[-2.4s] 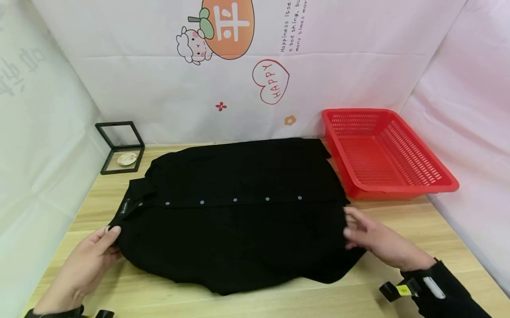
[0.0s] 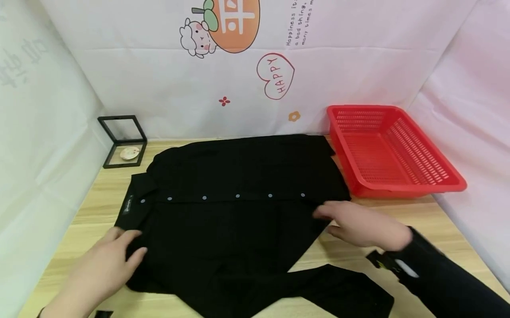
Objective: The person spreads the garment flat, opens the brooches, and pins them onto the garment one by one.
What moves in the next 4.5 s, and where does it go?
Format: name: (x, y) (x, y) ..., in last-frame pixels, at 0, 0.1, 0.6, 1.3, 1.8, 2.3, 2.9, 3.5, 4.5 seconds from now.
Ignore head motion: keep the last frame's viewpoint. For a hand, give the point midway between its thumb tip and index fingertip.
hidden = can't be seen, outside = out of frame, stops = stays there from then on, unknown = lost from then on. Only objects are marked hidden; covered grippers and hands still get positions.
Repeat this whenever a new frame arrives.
black button-up shirt: (237, 219) (238, 219) (236, 220) (242, 221) (242, 222) (242, 221) (243, 212) (243, 202) (243, 204)
left hand: (153, 244) (173, 251) (188, 275) (190, 279) (207, 286) (204, 277) (221, 290) (197, 228) (195, 238)
right hand: (324, 225) (307, 216) (309, 226) (367, 287) (354, 292) (365, 295) (359, 220) (353, 203) (350, 247)

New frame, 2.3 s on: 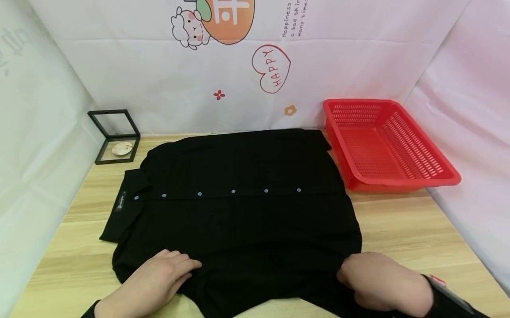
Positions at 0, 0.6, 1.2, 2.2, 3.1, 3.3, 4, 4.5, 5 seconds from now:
black button-up shirt: (237, 217) (239, 208) (238, 199) (238, 200) (238, 201) (238, 201) (240, 217) stops
left hand: (200, 274) (217, 286) (192, 224) (190, 235) (189, 244) (192, 251) (199, 247) (198, 244) (195, 245)
right hand: (360, 289) (355, 216) (349, 199) (345, 242) unknown

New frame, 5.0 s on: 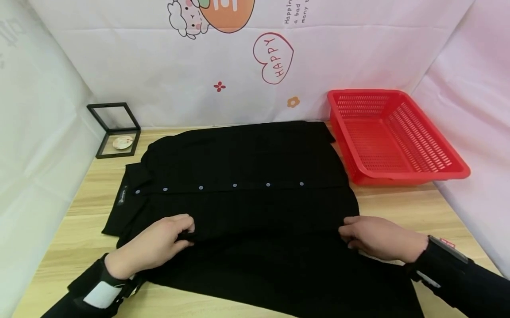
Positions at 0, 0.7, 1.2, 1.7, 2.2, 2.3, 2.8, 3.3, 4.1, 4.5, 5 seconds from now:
left hand: (196, 241) (205, 241) (206, 228) (215, 217) (210, 232) (208, 231) (211, 246) (213, 272) (180, 262) (159, 250) (146, 247)
right hand: (353, 242) (363, 179) (315, 211) (319, 189) (338, 203) (343, 205) (351, 243) (354, 259) (358, 273) (361, 272) (363, 279)

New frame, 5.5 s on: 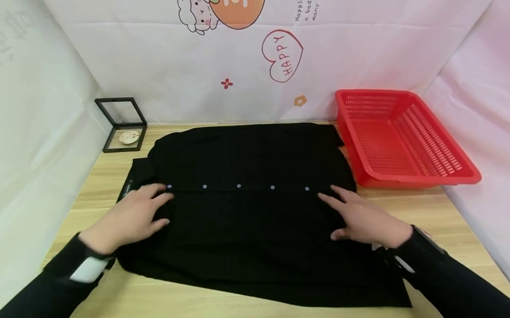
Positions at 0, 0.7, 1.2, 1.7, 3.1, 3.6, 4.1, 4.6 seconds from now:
left hand: (174, 214) (179, 200) (204, 151) (202, 148) (158, 241) (134, 243) (128, 243) (130, 239)
right hand: (331, 217) (321, 208) (294, 147) (300, 142) (339, 259) (352, 272) (349, 272) (349, 269)

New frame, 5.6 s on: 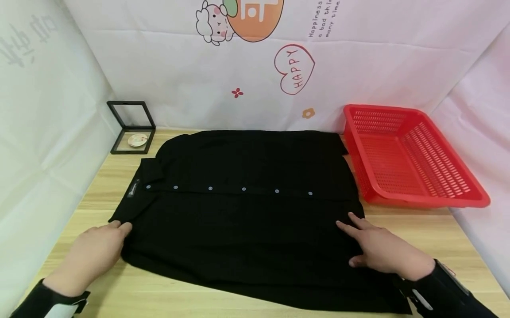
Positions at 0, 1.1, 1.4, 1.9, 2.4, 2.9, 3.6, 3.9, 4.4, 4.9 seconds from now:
left hand: (127, 240) (158, 216) (171, 170) (184, 154) (199, 152) (200, 154) (201, 183) (189, 196) (188, 260) (196, 279)
right hand: (346, 244) (339, 261) (339, 261) (339, 261) (339, 261) (340, 256) (340, 266) (336, 273) stops

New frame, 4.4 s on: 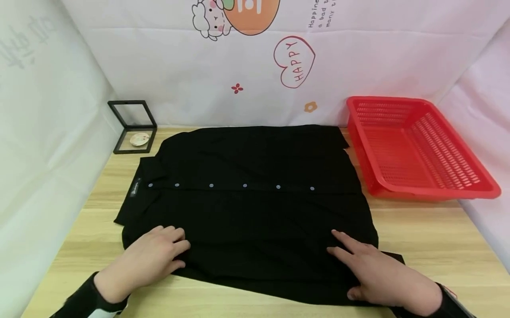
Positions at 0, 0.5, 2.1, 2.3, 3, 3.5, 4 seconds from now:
left hand: (190, 258) (198, 277) (144, 245) (129, 248) (127, 258) (156, 183) (180, 152)

